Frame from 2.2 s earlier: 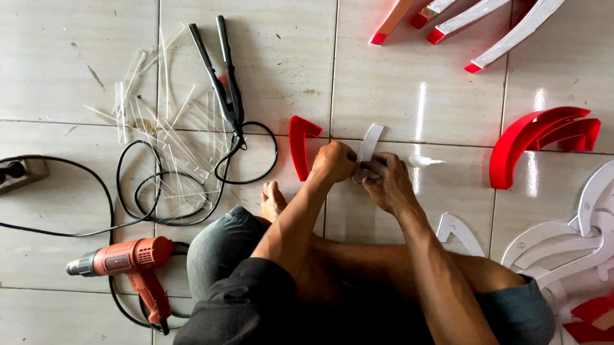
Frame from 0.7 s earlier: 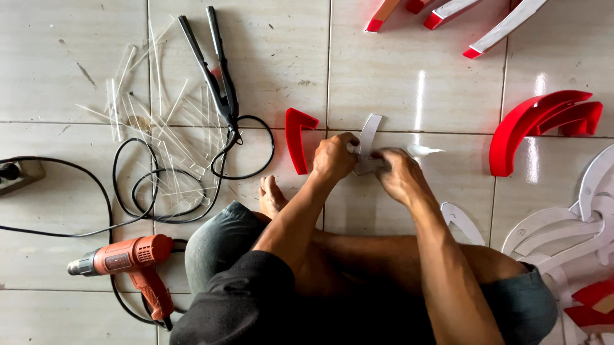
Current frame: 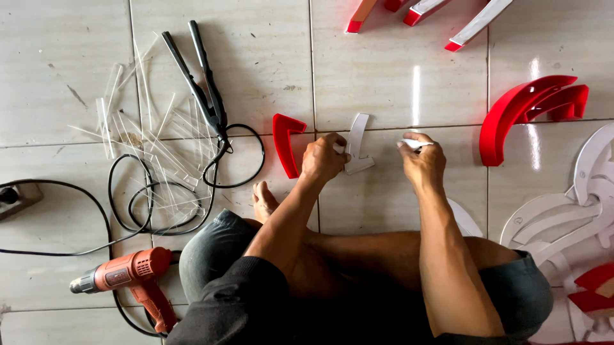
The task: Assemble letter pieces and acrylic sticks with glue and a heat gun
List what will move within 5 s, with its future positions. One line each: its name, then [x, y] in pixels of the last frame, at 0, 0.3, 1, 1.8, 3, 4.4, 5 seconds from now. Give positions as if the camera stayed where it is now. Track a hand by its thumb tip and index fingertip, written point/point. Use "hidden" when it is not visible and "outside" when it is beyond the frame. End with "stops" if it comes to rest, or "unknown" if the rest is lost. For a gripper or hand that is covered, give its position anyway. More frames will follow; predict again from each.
small white glue bottle: [413, 145] [375, 172] [360, 183] [359, 174] [409, 144] stops
left hand: [346, 157]/[344, 145] [348, 158]/[345, 145] [352, 160]/[348, 148] [351, 159]/[349, 147] [345, 158]/[342, 146] [344, 157]/[345, 147] [324, 94]/[321, 74]
right hand: [398, 147]/[404, 139] [363, 192]/[371, 176] [357, 197]/[355, 195] [356, 184]/[355, 180] [407, 154]/[418, 137] [370, 156]/[352, 136] [354, 161]/[364, 152]

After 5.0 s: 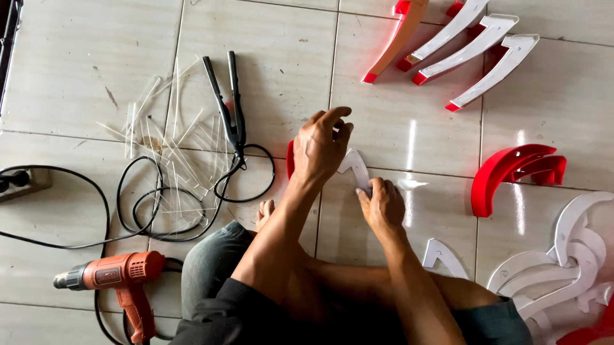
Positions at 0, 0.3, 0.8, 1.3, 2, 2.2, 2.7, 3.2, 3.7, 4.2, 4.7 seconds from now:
white 7-shaped letter plate: [358, 168] [355, 166] [360, 161] [358, 165] [358, 171] [353, 179] hidden hidden hidden [355, 177] [362, 165]
small red 7-shaped letter shell: [291, 158] [291, 158] [291, 158] [299, 165] [380, 159] [368, 162] [361, 164] [361, 164] [360, 164] [373, 156] [302, 136]
left hand: [348, 127]/[348, 110] [326, 116]/[320, 92] [222, 264]/[208, 236] [311, 175]/[287, 128] [333, 173]/[332, 149] [341, 173]/[340, 150] [339, 164]/[339, 156] [338, 166]/[340, 157] [340, 167]/[339, 159] [353, 145]/[346, 133] [308, 146]/[292, 120]
right hand: [359, 193]/[370, 186] [352, 200]/[361, 186] [350, 201]/[355, 180] [340, 199]/[350, 202] [376, 181]/[389, 180] [364, 189]/[381, 181] [354, 192]/[374, 182] [352, 196]/[373, 182] [355, 192]/[374, 179] [383, 178]/[369, 186] [351, 207]/[350, 190]

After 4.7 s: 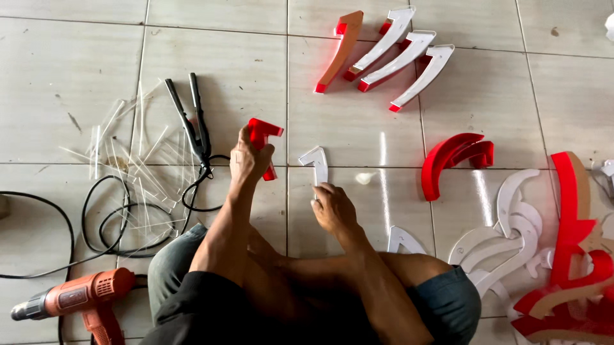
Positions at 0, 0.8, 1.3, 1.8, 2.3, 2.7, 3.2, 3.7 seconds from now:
small red 7-shaped letter shell: [262, 141] [246, 147] stops
left hand: [267, 149]/[251, 127] [200, 123]/[191, 99] [132, 216]/[133, 214] [91, 208]/[86, 197] [130, 166]/[135, 153] [130, 160]/[146, 150] [151, 171]/[153, 167] [118, 165]/[122, 164]
right hand: [314, 202]/[312, 188] [311, 209]/[314, 181] [302, 227]/[301, 195] [301, 226]/[301, 194] [300, 226]/[299, 196] [296, 226]/[296, 196] [298, 226]/[296, 196] [306, 211]/[305, 186]

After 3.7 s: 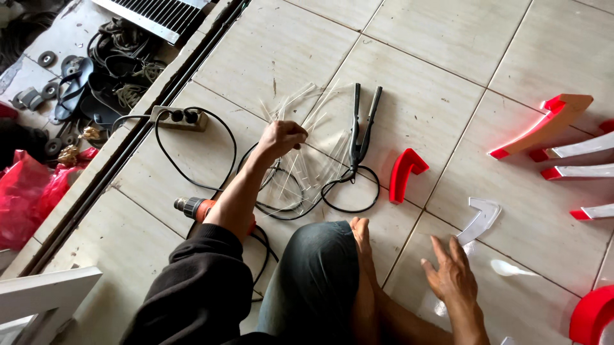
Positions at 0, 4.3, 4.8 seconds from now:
thin clear acrylic stick: [302, 158] [407, 225] [342, 181]
right hand: [425, 261]/[434, 236] [407, 255]/[407, 244] [343, 203]/[342, 197]

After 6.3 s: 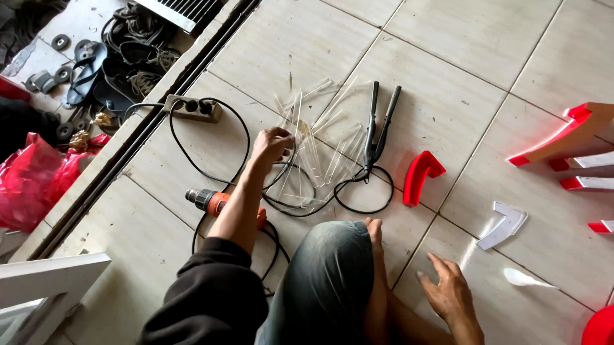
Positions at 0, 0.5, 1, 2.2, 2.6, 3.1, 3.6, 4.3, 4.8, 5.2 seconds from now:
small white glue bottle: [521, 278] [521, 278] [521, 278] [555, 303] [552, 298] stops
orange heat gun: [226, 206] [226, 206] [226, 206] [454, 234] [473, 256] [476, 249] [478, 246] stops
left hand: [294, 142]/[294, 140] [432, 240]/[442, 226] [295, 240]/[289, 211] [445, 280]/[440, 243] [454, 277]/[447, 256] [450, 267]/[445, 252] [452, 266]/[445, 252] [455, 266]/[447, 251] stops
right hand: [421, 273]/[429, 254] [458, 270]/[460, 252] [456, 264]/[470, 245] [555, 318]/[568, 299] [544, 309]/[551, 288] [543, 315]/[537, 298] [538, 320]/[528, 307] [536, 321]/[523, 311] stops

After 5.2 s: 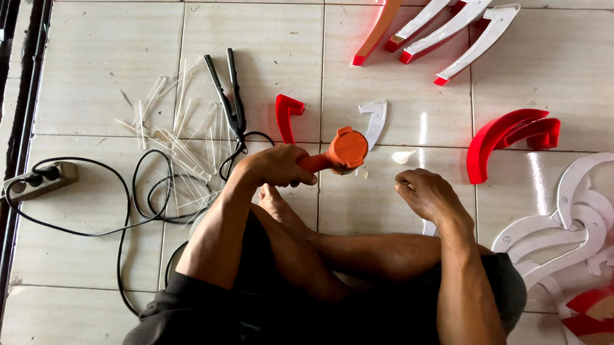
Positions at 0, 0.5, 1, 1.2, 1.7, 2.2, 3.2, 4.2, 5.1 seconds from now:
orange heat gun: [347, 149] [348, 150] [349, 151] [349, 150] [349, 154] [349, 153] [349, 155] [348, 154] [339, 164]
left hand: [312, 184]/[307, 176] [312, 183]/[308, 175] [313, 185]/[309, 177] [315, 184]/[310, 176] [313, 187]/[309, 177] [313, 185]/[309, 178] [314, 186]/[310, 175] [312, 185]/[308, 174] [305, 193]/[295, 188]

